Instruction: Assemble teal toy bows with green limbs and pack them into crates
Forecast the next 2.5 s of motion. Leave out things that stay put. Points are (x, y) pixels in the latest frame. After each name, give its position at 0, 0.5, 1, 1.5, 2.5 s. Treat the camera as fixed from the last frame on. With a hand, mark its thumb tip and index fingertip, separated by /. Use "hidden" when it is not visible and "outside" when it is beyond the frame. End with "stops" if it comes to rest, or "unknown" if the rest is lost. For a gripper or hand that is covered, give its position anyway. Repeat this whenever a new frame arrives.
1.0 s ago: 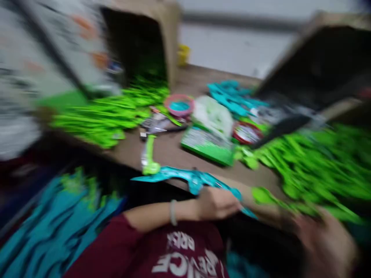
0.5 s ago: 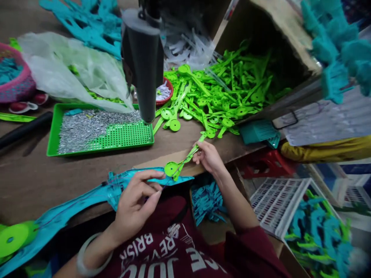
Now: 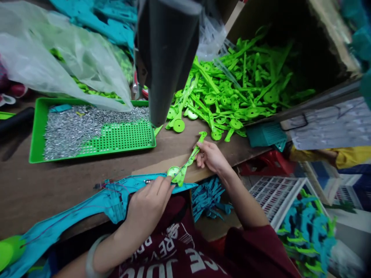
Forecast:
left hand: (171, 186)/(171, 180) (176, 185)/(178, 182) (175, 184)/(175, 188) (175, 181)/(173, 188) (170, 177)/(168, 184)
right hand: (195, 142)/(197, 148) (188, 168)/(184, 164) (186, 171)/(184, 170) (185, 170)/(186, 169) (180, 168)/(184, 171)

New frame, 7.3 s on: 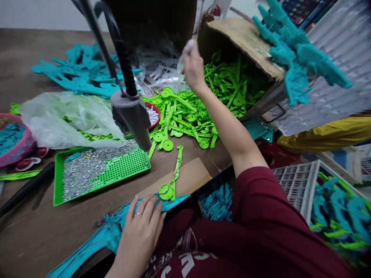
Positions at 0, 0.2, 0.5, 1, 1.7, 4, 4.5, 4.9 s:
clear plastic limb insert: (185, 54) (199, 94) (220, 159) (181, 171) (179, 172) (181, 165) stops
green limb cover half: hidden hidden hidden hidden hidden (211, 52) (164, 188) (175, 176)
left hand: (162, 211)/(163, 203) (170, 204)/(169, 193) (174, 199)/(171, 190) (177, 202)/(170, 188) (176, 201)/(178, 188) (171, 202)/(176, 193) (167, 207)/(172, 202) (167, 195)/(158, 177)

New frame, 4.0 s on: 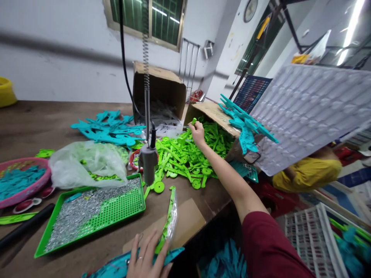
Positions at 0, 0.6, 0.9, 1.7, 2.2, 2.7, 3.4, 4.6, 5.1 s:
green limb cover half: (194, 124) (158, 228) (171, 214) (172, 216) (171, 214) (173, 216) (175, 218) (169, 221) (169, 221)
grey electric screwdriver: (148, 162) (148, 162) (148, 162) (148, 162) (148, 162) (148, 162) (148, 162) (139, 162) (136, 166)
left hand: (164, 257)/(170, 243) (160, 255)/(165, 253) (161, 242)/(153, 221) (165, 266)/(160, 247) (164, 265)/(161, 253) (166, 268)/(168, 247) (172, 251)/(171, 236) unknown
right hand: (192, 123)/(189, 126) (166, 259)/(166, 217) (166, 255)/(158, 227) (168, 263)/(173, 244) (168, 264)/(175, 245) (168, 255)/(171, 239) (177, 190)/(178, 194) (130, 177)/(130, 169) (127, 177)/(127, 171)

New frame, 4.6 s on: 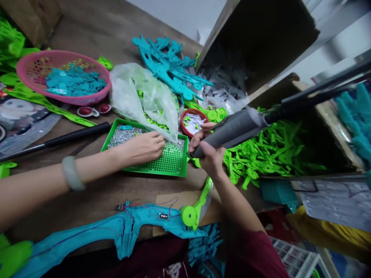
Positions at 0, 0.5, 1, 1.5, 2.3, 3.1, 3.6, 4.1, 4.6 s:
grey electric screwdriver: (232, 131) (211, 131) (207, 130) (281, 171) hidden (204, 129) (266, 195) (248, 185) (198, 130)
right hand: (199, 141)/(197, 129) (187, 135)/(184, 126) (184, 131)/(184, 124) (257, 164)/(257, 156) unknown

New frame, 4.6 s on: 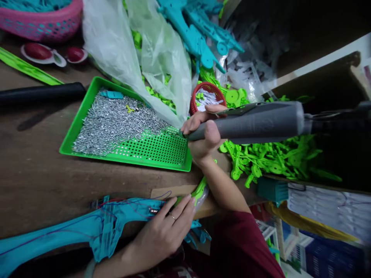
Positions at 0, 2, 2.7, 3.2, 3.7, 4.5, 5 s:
teal toy bow body: (107, 224) (115, 213) (109, 230) (111, 230) (116, 223) (115, 231) (113, 221)
left hand: (184, 225)/(196, 209) (90, 200)/(113, 193) (98, 254)/(105, 243) (106, 236)/(108, 218) (115, 224)/(113, 214) (103, 240)/(104, 237) (119, 246)/(120, 244)
right hand: (208, 121)/(209, 110) (250, 240)/(270, 209) (135, 200)/(133, 200) (124, 227)/(129, 220) (134, 216)/(129, 222) (134, 208)/(118, 220) (131, 210)/(111, 219)

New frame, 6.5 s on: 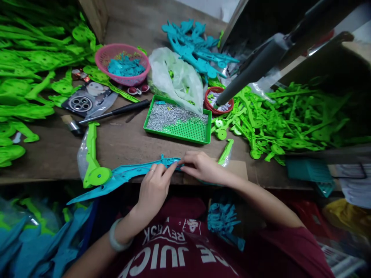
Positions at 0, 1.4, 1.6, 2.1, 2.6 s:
left hand: (170, 173)/(175, 164) (170, 184)/(173, 183) (170, 183)/(173, 183) (171, 186)/(176, 182) (172, 186)/(176, 180)
right hand: (181, 166)/(177, 168) (174, 161)/(173, 164) stops

